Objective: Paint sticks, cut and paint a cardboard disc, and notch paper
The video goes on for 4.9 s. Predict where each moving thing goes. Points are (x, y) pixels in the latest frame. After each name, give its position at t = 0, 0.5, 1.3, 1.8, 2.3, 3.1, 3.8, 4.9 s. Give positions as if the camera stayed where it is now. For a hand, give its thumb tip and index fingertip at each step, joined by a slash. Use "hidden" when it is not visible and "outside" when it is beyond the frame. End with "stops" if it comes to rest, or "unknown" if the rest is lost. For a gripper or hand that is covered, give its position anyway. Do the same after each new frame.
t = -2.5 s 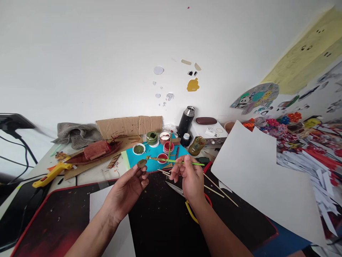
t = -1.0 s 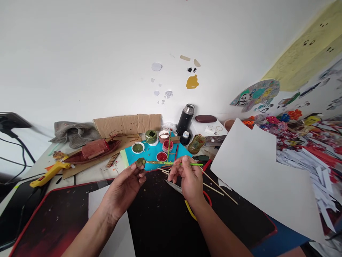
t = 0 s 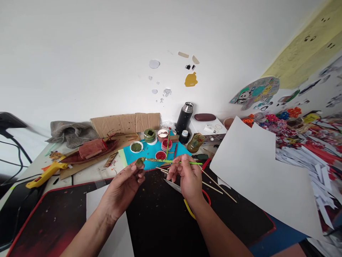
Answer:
small cardboard disc: (139, 163) (139, 163) (141, 164) (141, 164) (141, 163) (141, 164) (142, 165) (145, 168)
left hand: (137, 164)/(138, 164) (138, 165)/(139, 163) (140, 166)/(140, 162) (139, 166)/(140, 162) (139, 166)/(140, 162) (139, 165)/(140, 163) (139, 165)/(141, 166) (143, 168)/(143, 172)

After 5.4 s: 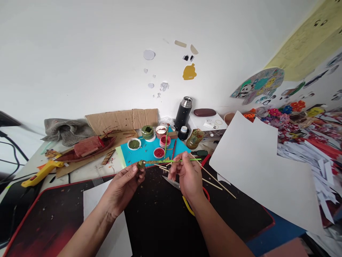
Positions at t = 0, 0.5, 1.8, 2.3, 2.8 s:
small cardboard disc: (141, 166) (142, 165) (135, 162) hidden hidden
left hand: (139, 165)/(140, 169) (139, 165)/(140, 168) (132, 162)/(134, 164) (117, 144)/(115, 144) (125, 131)/(121, 126)

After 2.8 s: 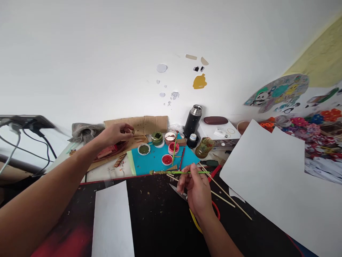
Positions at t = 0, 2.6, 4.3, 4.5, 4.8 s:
green-handled paintbrush: (180, 173) (179, 172) (215, 147) (211, 149) (209, 148)
right hand: (190, 162)/(183, 174) (189, 162)/(181, 173) (213, 148)/(205, 144) (209, 151)/(202, 147) (207, 153)/(201, 146)

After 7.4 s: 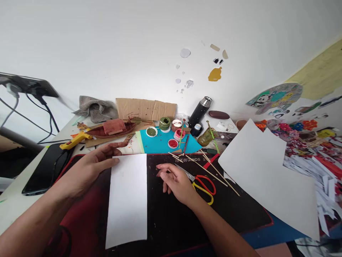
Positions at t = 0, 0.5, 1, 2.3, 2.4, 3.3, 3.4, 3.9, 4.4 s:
white and red paper strip: (128, 198) (119, 207) (135, 163) (147, 153) (147, 153) (148, 152) (148, 151) (137, 159) hidden
left hand: (124, 157)/(126, 145) (153, 170)/(153, 162) (167, 214)/(167, 224) (156, 172)/(148, 182) (155, 171)/(147, 183) (159, 173)/(147, 187) (165, 182)/(161, 173) (147, 163)/(143, 161) unknown
right hand: (159, 173)/(155, 168) (152, 171)/(155, 179) (173, 151)/(169, 160) (182, 151)/(177, 159) (182, 151)/(177, 158) (184, 150)/(178, 158) (184, 150)/(178, 158) (175, 165)/(166, 168) (167, 172)/(161, 176)

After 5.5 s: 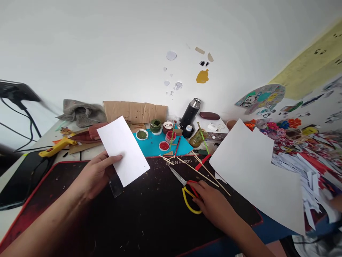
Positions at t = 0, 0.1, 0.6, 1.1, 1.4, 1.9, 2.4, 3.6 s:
white and red paper strip: (123, 150) (123, 149) (124, 134) (130, 125) (126, 123) (100, 111) (90, 107) (114, 115)
scissors with red and yellow handles: (188, 187) (188, 188) (178, 193) (174, 194) (173, 187) (147, 182) (136, 176) (148, 174)
left hand: (129, 155)/(125, 149) (128, 154)/(124, 148) (126, 138)/(124, 130) (132, 129)/(130, 124) (128, 126)/(125, 122) (111, 116)/(103, 111) (104, 113)/(95, 116) (126, 124)/(118, 125)
right hand: (197, 199)/(187, 184) (197, 199)/(187, 184) (178, 204)/(175, 188) (175, 192)/(168, 194) (170, 189)/(164, 185) (150, 187)/(140, 181) (124, 185)/(126, 176) (135, 180)/(134, 175)

